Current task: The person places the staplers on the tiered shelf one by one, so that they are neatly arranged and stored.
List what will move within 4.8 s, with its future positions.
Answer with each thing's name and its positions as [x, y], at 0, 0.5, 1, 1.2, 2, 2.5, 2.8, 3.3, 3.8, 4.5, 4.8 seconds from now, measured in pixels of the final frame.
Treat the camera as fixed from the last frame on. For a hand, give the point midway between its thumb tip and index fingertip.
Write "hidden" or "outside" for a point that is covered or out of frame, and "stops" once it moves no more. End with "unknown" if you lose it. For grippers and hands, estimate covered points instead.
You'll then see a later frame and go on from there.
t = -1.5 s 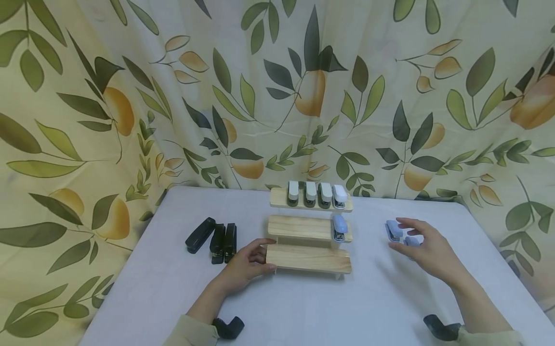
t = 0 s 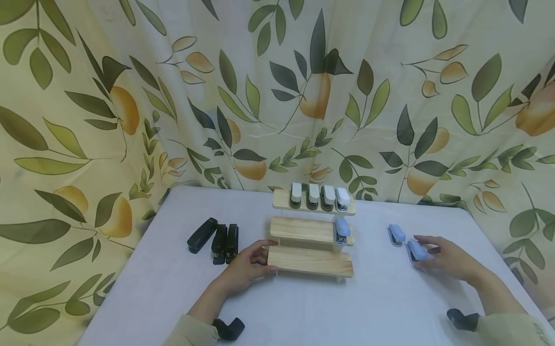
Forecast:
small blue stapler: [417, 252] [416, 252] [417, 253] [417, 252] [419, 253] [418, 252] [413, 251] [400, 248] [391, 245] [378, 238] [371, 235]
right hand: [423, 248] [423, 249] [422, 249] [422, 248] [425, 248] [424, 248] [418, 247] [405, 246] [396, 243] [383, 235] [378, 233]

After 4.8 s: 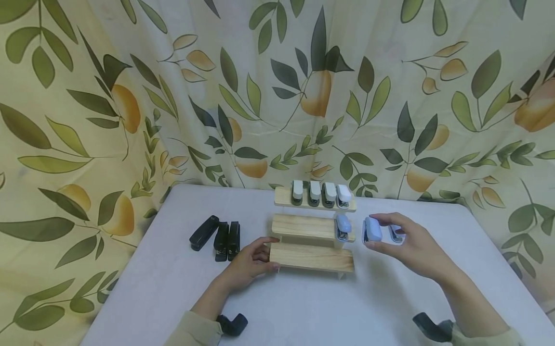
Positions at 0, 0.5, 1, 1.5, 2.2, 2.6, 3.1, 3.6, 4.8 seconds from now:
small blue stapler: [372, 231] [364, 228] [349, 225] [338, 224] [331, 225] [330, 227] [328, 228] stops
right hand: [378, 229] [371, 226] [354, 224] [343, 223] [338, 225] [337, 226] [335, 228] stops

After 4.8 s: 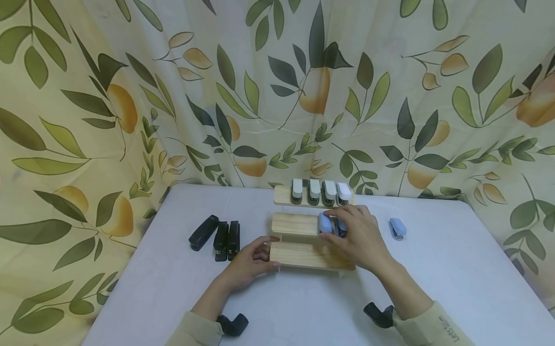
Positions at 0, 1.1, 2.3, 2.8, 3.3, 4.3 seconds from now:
right hand: [332, 224] [334, 226] [359, 215] [384, 210] [399, 212] [409, 224]

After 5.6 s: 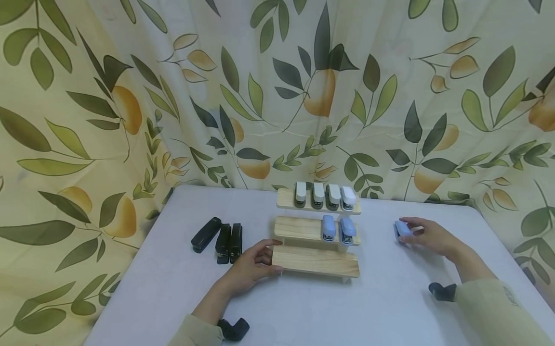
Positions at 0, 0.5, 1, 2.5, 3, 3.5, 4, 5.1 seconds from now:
small blue stapler: [402, 231] [402, 231] [401, 232] [394, 229] [387, 228] [380, 228] [376, 227] [353, 226]
right hand: [409, 229] [408, 230] [408, 230] [399, 227] [391, 226] [386, 227] [383, 227] [360, 225]

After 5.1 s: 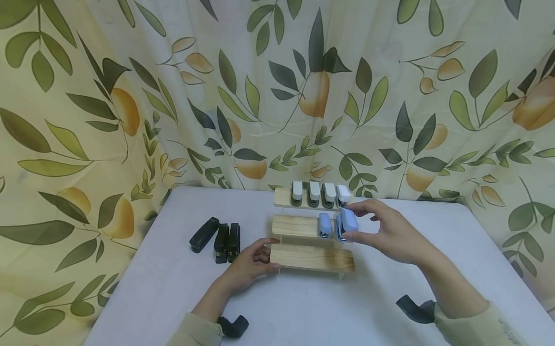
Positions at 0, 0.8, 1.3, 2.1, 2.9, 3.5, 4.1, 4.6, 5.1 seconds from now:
small blue stapler: [348, 222] [328, 223] [321, 223] [313, 224] [309, 225] stops
right hand: [355, 221] [334, 223] [327, 222] [319, 224] [315, 225] stops

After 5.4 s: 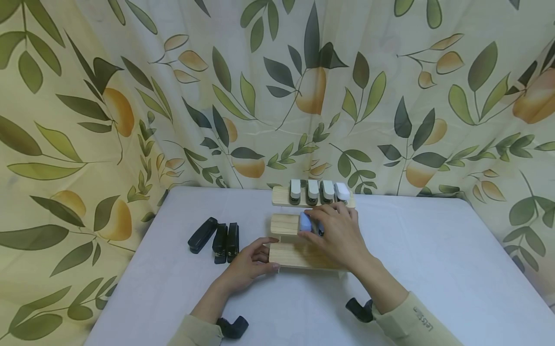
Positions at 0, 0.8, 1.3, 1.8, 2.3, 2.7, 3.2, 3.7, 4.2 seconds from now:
right hand: [312, 223] [314, 222] [322, 221] [336, 221] [354, 219] [369, 220] [371, 230] [359, 251] [354, 259]

